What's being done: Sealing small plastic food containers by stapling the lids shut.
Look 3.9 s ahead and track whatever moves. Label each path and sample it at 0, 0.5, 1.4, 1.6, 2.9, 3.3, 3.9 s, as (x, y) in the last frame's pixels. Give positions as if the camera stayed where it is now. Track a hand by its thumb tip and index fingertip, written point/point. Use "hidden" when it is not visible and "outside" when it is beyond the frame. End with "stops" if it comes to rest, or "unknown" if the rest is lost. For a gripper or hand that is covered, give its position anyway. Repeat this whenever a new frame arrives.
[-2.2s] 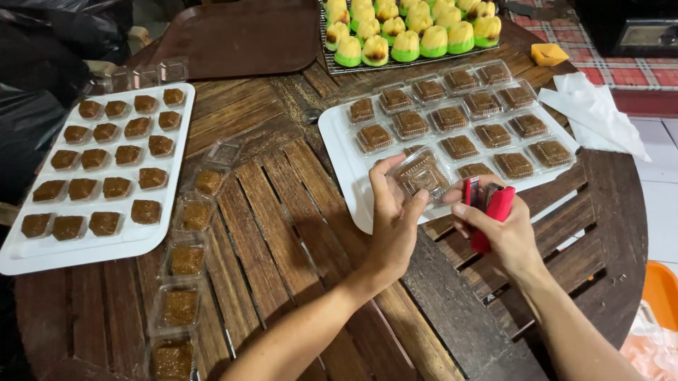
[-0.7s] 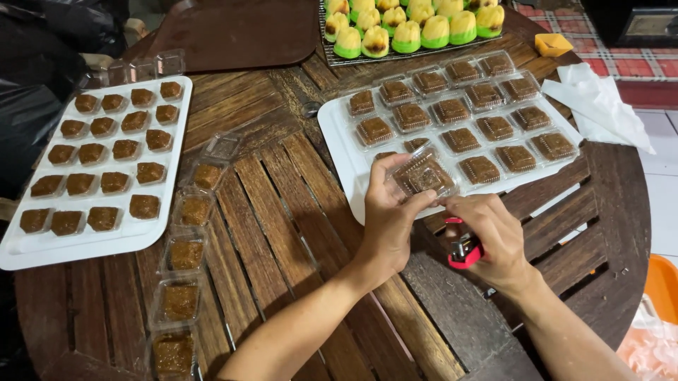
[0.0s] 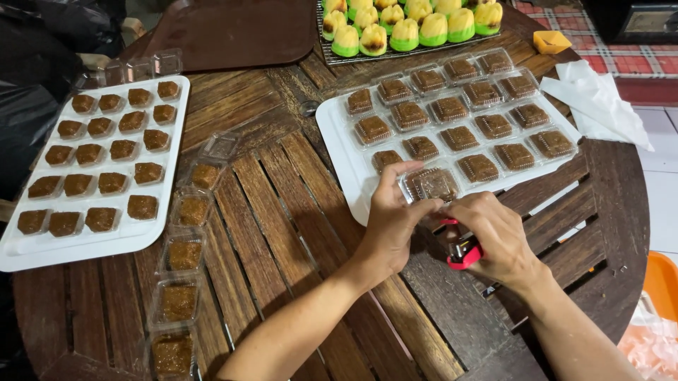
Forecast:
red stapler: (462, 248) (502, 208) (497, 217) (497, 216) (493, 210) (463, 216) (464, 218)
clear plastic container with brown cake: (429, 186) (434, 178) (438, 177) (437, 177) (368, 145) (399, 158) (398, 156)
left hand: (447, 204)/(426, 166) (450, 203)/(428, 155) (453, 212)/(410, 157) (454, 210)/(412, 150) (364, 143)/(355, 130) (393, 153)/(374, 139) (238, 144)/(237, 141)
right hand: (449, 250)/(449, 219) (459, 201)/(475, 178) (458, 209)/(474, 187) (456, 208)/(474, 186) (463, 203)/(464, 193) (432, 225)/(437, 212) (433, 228)/(436, 214)

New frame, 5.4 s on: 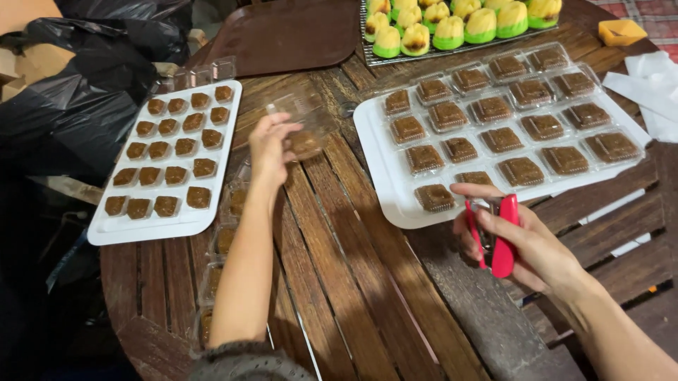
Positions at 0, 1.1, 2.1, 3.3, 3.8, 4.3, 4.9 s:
red stapler: (497, 234) (514, 217) (492, 223) (492, 221) (476, 225) (478, 229) (493, 225)
clear plastic container with brown cake: (301, 138) (463, 190) (432, 167) (428, 168) (436, 176) (436, 181) (423, 172)
left hand: (287, 126)/(292, 116) (470, 206)/(450, 166) (444, 183)/(431, 145) (437, 183)/(424, 143) (446, 188)/(430, 153) (446, 191)/(433, 156) (441, 184)/(420, 145)
right hand: (480, 219)/(452, 189) (480, 200)/(482, 173) (489, 218)/(469, 194) (487, 217)/(468, 190) (468, 213)/(462, 198) (469, 207)/(457, 205) (502, 183)/(463, 189)

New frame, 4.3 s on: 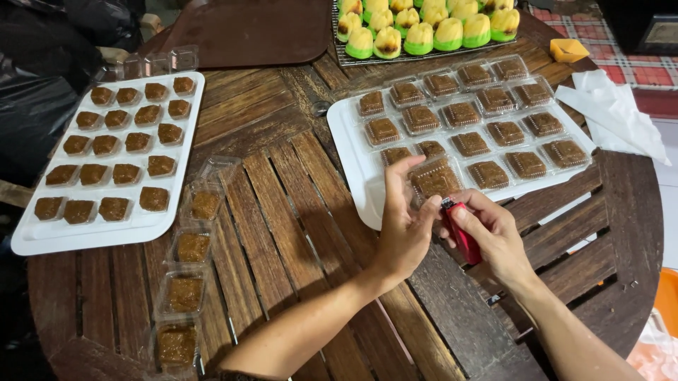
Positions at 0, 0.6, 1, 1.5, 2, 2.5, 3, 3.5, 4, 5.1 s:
red stapler: (461, 231) (477, 226) (499, 216) (492, 221) (508, 215) (499, 223) (510, 222) (466, 235) (466, 229) (469, 236)
clear plastic container with brown cake: (434, 182) (426, 174) (433, 175) (444, 187) (441, 179) (449, 185) (447, 181) (400, 121) (446, 149) (438, 148)
left hand: (433, 193)/(419, 158) (429, 185)/(406, 146) (436, 190)/(415, 152) (454, 204)/(432, 159) (445, 197)/(424, 158) (455, 202)/(431, 166) (452, 196)/(430, 158) (406, 130)/(391, 98) (441, 140)/(437, 129) (228, 185)/(200, 166)
right hand: (453, 209)/(440, 207) (487, 185)/(446, 191) (463, 208)/(471, 178) (456, 209)/(472, 187) (470, 206)/(484, 185) (469, 211)/(481, 184) (476, 206)/(485, 187) (432, 236)/(435, 219) (431, 240)/(433, 219) (438, 240)/(438, 220)

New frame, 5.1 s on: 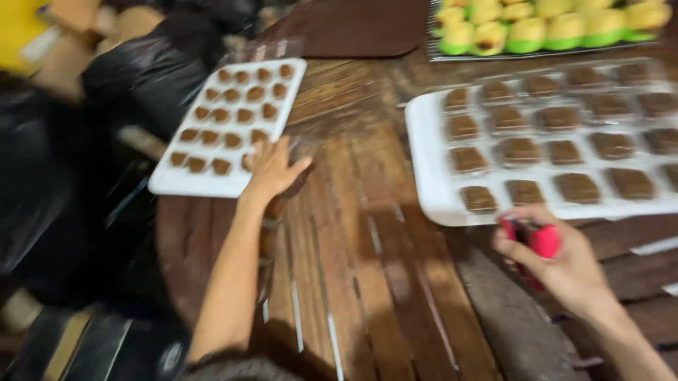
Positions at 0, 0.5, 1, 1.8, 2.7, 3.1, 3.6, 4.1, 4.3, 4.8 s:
red stapler: (533, 243) (536, 242) (534, 239) (535, 239) (523, 260) (508, 260) (517, 242) (517, 241) (516, 243) (517, 248)
clear plastic container with brown cake: hidden (299, 160) (338, 136) (380, 172) (388, 179) (397, 167) (474, 179) (476, 186) (478, 189) (476, 193)
left hand: (308, 160)/(288, 141) (313, 163)/(296, 144) (355, 153)/(335, 116) (363, 159)/(365, 151) (387, 189)/(376, 168) (401, 176)/(397, 146) (480, 188)/(473, 151) (481, 199)/(480, 158) (476, 198)/(477, 161) (478, 202)/(479, 166)
right hand: (497, 241)/(501, 222) (497, 245)/(501, 228) (495, 247)/(498, 227) (497, 244)/(501, 227) (489, 245)/(479, 240) (499, 232)/(464, 239) (509, 228)/(490, 212) (504, 222)/(488, 216) (502, 221)/(486, 219) (502, 223)/(490, 227)

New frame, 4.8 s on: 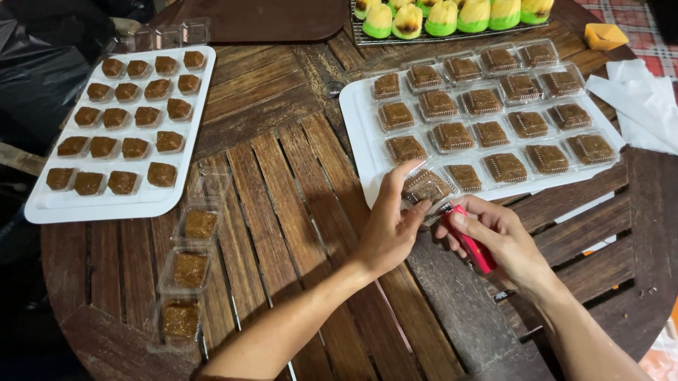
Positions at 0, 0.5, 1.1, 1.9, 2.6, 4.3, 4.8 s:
red stapler: (469, 239) (466, 235) (498, 220) (499, 223) (589, 187) (542, 185) (534, 206)
clear plastic container with brown cake: (428, 192) (426, 191) (431, 189) (444, 195) (509, 138) (502, 136) (502, 136)
left hand: (430, 199)/(424, 159) (427, 196)/(421, 158) (433, 200)/(423, 154) (456, 238)/(434, 161) (511, 159)/(520, 122) (195, 186)/(189, 197) (191, 201)/(194, 195)
right hand: (453, 216)/(441, 220) (447, 212)/(444, 223) (464, 214)/(466, 197) (461, 213)/(474, 196) (559, 168)/(586, 166) (507, 182)/(528, 166) (499, 203)/(517, 165)

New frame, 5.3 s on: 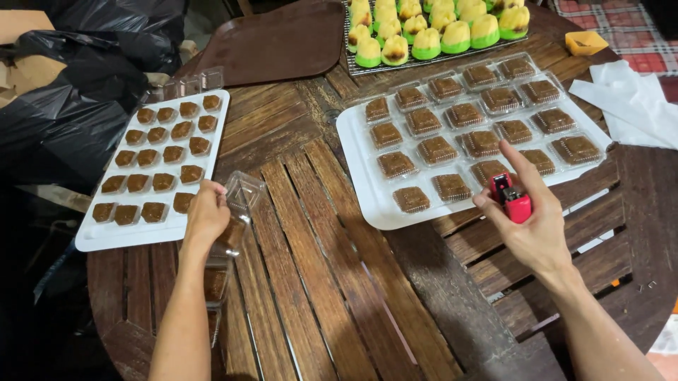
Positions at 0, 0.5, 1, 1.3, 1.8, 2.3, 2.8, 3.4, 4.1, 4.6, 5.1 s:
red stapler: (512, 200) (525, 192) (548, 186) (547, 189) (522, 198) (486, 208) (447, 239) (442, 256) (452, 244) (464, 234) (452, 228)
clear plastic container with brown cake: (232, 228) (275, 207) (287, 211) (289, 213) (290, 215) (292, 217) (311, 221) (385, 235) (398, 225) (396, 176) (396, 174)
left hand: (221, 208)/(226, 196) (251, 187)/(255, 183) (271, 199)/(275, 186) (273, 201)/(276, 187) (272, 202)/(276, 187) (274, 202)/(281, 187) (294, 203)/(299, 190) (364, 223)/(372, 216) (405, 239)/(385, 198) (411, 190)/(396, 154) (420, 186)/(403, 152)
right hand: (476, 200)/(500, 143) (487, 188)/(517, 135) (512, 173)/(565, 120) (513, 173)/(555, 132) (487, 191)/(506, 141) (453, 220)/(455, 166) (424, 256)/(409, 208) (437, 212)/(400, 228) (419, 230)/(417, 220) (460, 216)/(433, 205) (448, 228)/(438, 202)

